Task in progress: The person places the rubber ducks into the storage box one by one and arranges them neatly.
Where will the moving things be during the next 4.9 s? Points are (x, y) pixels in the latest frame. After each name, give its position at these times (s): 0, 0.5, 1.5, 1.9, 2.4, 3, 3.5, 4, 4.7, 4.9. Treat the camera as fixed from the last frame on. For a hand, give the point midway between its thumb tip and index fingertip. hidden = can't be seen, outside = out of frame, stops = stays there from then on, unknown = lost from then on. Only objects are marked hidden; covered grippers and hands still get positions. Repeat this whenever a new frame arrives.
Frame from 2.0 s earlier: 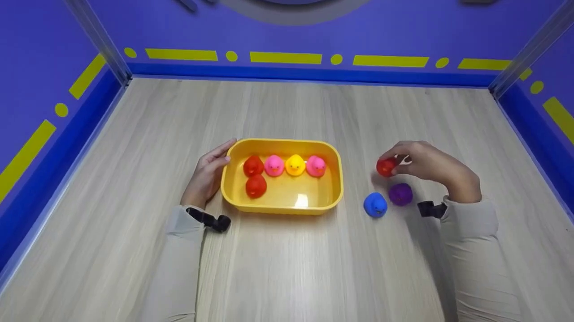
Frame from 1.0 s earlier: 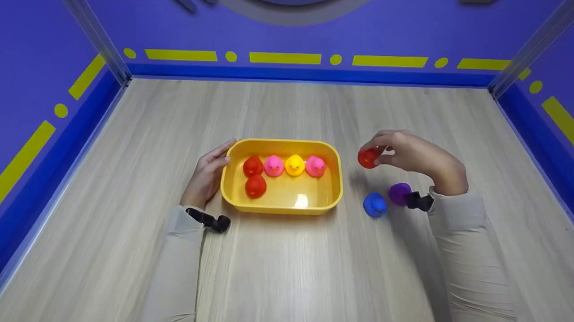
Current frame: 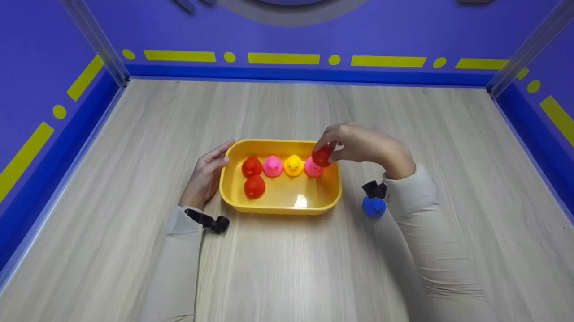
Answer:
red rubber duck: (322, 157) (302, 164) (282, 179) (275, 184) stops
right hand: (326, 162) (306, 169) (284, 182) (278, 186) (275, 188) (276, 191) (284, 182) (306, 174) (340, 177) (347, 177)

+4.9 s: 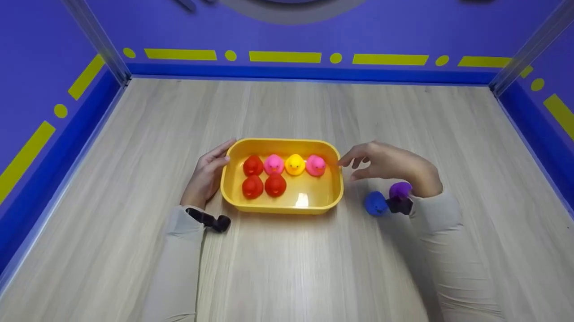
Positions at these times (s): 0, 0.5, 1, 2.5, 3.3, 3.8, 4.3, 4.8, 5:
blue rubber duck: (376, 204) (376, 204) (376, 204) (372, 197) (371, 181) (370, 175) (365, 168) (353, 162) (349, 161)
right hand: (348, 177) (363, 184) (376, 193) (376, 198) (376, 184) (374, 178) (368, 172) (356, 167) (352, 166)

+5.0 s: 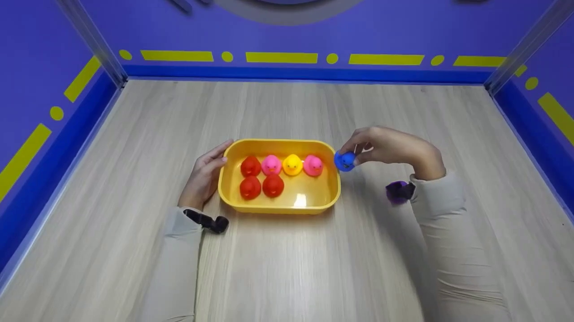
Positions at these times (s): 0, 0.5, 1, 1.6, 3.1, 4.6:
blue rubber duck: (345, 161) (333, 161) (321, 163) (310, 170) (296, 182) (292, 186)
right hand: (349, 165) (338, 165) (327, 166) (313, 173) (299, 184) (295, 189)

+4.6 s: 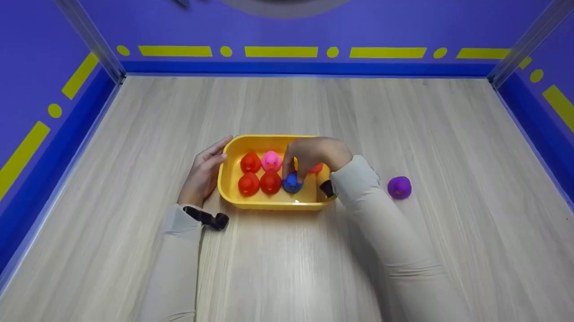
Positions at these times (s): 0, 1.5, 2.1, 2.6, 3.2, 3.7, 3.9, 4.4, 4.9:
right hand: (295, 185) (309, 169) (328, 165) (345, 165) (368, 169) (386, 177) (393, 180) (404, 189) (402, 191)

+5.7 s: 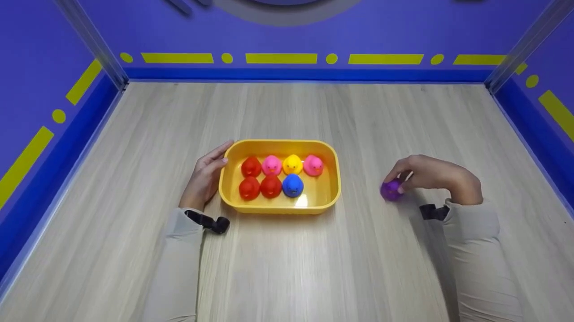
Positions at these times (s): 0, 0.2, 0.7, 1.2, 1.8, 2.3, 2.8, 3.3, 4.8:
purple rubber duck: (391, 190) (389, 188) (386, 182) (378, 173) (368, 166) (353, 163) (341, 162) (333, 163) (317, 179)
right hand: (396, 192) (394, 190) (389, 185) (382, 177) (371, 171) (357, 169) (345, 169) (335, 169) (320, 182)

